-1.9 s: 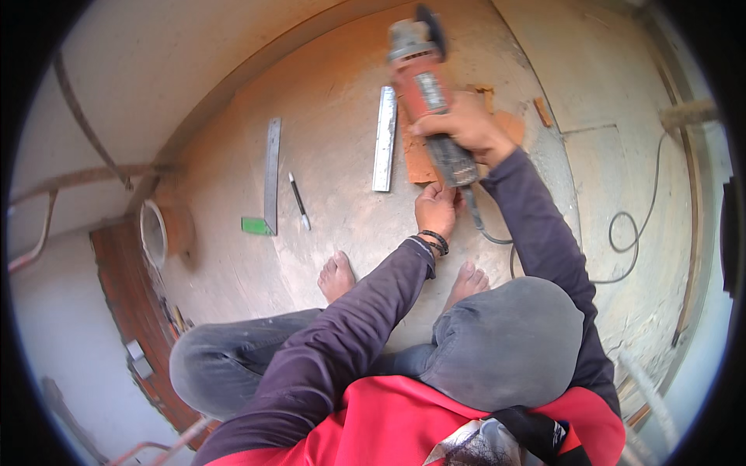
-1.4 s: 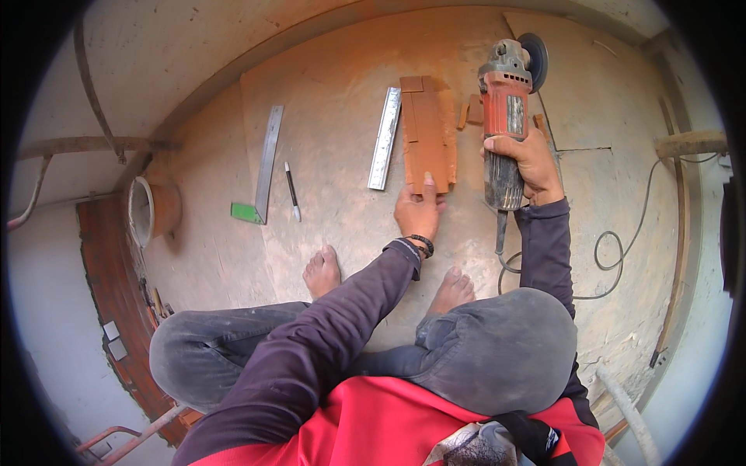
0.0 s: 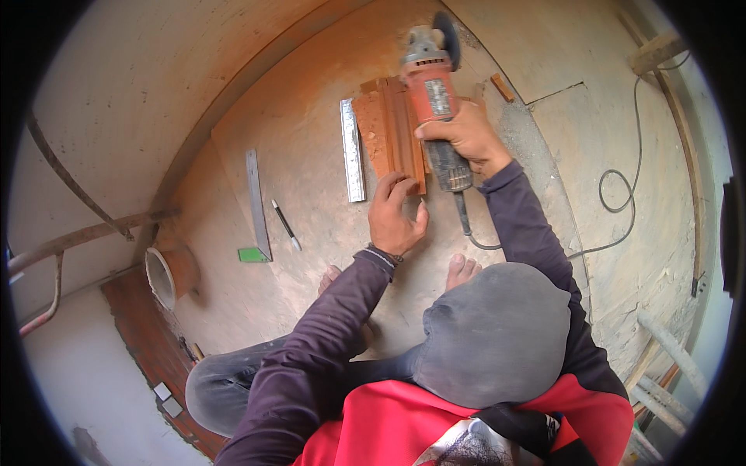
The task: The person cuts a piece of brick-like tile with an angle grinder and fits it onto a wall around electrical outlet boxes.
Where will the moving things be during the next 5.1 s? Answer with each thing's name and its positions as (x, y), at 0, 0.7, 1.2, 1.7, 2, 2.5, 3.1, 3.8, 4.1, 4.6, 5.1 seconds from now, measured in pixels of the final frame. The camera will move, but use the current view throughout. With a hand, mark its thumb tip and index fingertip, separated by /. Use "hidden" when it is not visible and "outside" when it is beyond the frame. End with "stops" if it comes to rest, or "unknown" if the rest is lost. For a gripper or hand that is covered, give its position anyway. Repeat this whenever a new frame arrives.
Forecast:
red and black angle grinder: (435, 103) (371, 118) (374, 123) stops
long terracotta tile: (402, 133) (408, 108) (411, 113) stops
left hand: (415, 198)/(409, 182) (420, 189)/(426, 187) (418, 190)/(427, 188) (421, 189)/(428, 189) (420, 188)/(428, 188) (419, 187)/(427, 184) stops
right hand: (419, 131)/(425, 126) (358, 146)/(375, 139) (363, 149)/(376, 141) stops

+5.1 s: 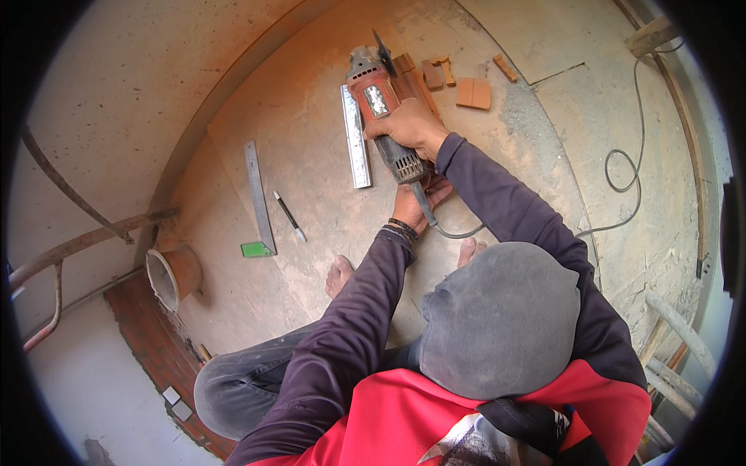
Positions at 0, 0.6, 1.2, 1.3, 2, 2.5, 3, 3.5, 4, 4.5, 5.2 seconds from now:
red and black angle grinder: (381, 108) (469, 78) (440, 117) (427, 122) (423, 131) stops
long terracotta tile: (417, 96) (406, 121) (373, 115) (369, 119) (371, 109) stops
left hand: (428, 169)/(433, 163) (390, 163)/(406, 175) (376, 153)/(338, 129) (368, 153)/(337, 127) (375, 138)/(345, 109) stops
right hand: (366, 134)/(378, 130) (455, 111)/(456, 99) (440, 155)/(443, 132) (429, 162)/(432, 136) (426, 167)/(434, 142) (427, 168)/(434, 145) (425, 168)/(436, 150) stops

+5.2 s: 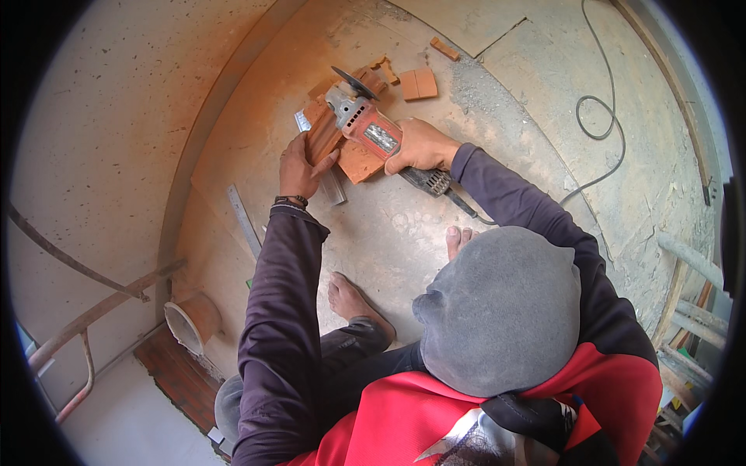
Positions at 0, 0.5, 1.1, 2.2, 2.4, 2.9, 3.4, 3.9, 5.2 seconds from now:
red and black angle grinder: (378, 135) (408, 112) (463, 85) (465, 96) (437, 115) (411, 135) stops
long terracotta tile: (328, 125) (336, 119) (321, 133) (335, 120) (325, 147) stops
small terracotta tile offcut: hidden hidden (371, 79) (326, 56) stops
left hand: (335, 154)/(306, 134) (339, 152)/(305, 132) (384, 88)/(352, 69) (333, 142)/(320, 131) (319, 150)/(318, 148) (327, 148)/(319, 145) stops
right hand: (389, 172)/(397, 151) (410, 149)/(409, 127) (452, 119)/(456, 103) (466, 136)/(453, 109) (457, 156)/(424, 129) (445, 159)/(402, 155) (440, 153)/(399, 154) stops

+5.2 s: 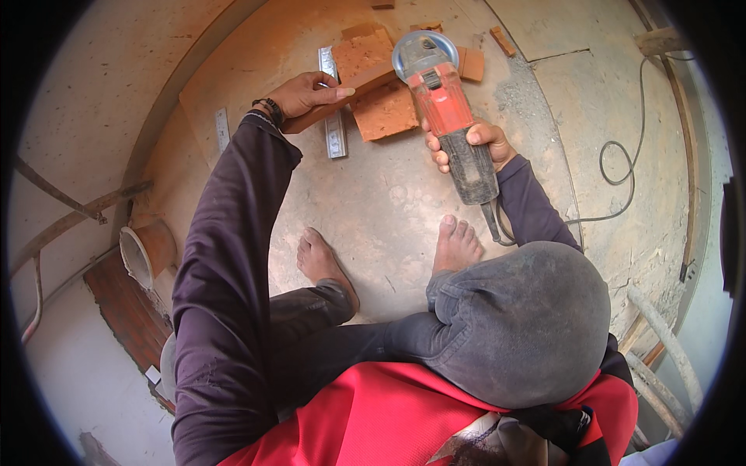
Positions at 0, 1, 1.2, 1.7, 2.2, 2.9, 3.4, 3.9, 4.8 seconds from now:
red and black angle grinder: (446, 111) (479, 99) (505, 95) (506, 97) (494, 96) (487, 90) (471, 77) (366, 81) (338, 83)
long terracotta tile: (345, 96) (343, 96) (347, 97) (364, 86) (358, 87) (353, 85) (386, 73) (388, 61) (375, 59)
left hand: (349, 94)/(338, 90) (331, 84)/(344, 94) (329, 79)/(360, 89) (357, 75)/(373, 78) (351, 81)/(360, 86) (371, 108)/(339, 98) (422, 105)/(370, 95) (417, 145)/(376, 122) (396, 143)/(398, 133)
right hand: (475, 138)/(426, 124) (501, 135)/(451, 107) (521, 135)/(473, 99) (516, 135)/(479, 99) (503, 137)/(470, 102) (484, 130)/(467, 105) (460, 121)/(455, 99) (352, 124)/(359, 105) (326, 119)/(344, 107)

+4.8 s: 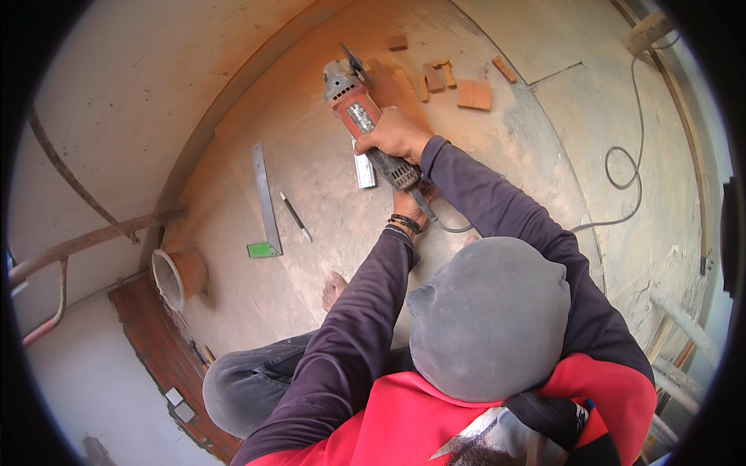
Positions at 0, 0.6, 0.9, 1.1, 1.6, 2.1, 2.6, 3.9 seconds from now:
left hand: (418, 172)/(419, 164) (422, 173)/(420, 165) (424, 171)/(420, 163) (422, 169)/(418, 162) (409, 168)/(419, 162) (402, 168)/(421, 163) (406, 167)/(419, 163) (398, 168)/(417, 163)

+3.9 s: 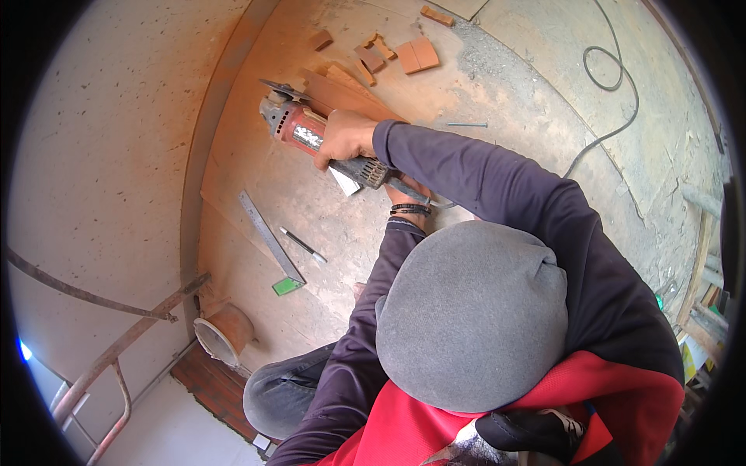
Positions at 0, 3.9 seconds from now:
red and black angle grinder: (311, 134) (349, 158)
long terracotta tile: (342, 99) (356, 111)
right hand: (323, 169)/(336, 153) (358, 192)/(372, 176)

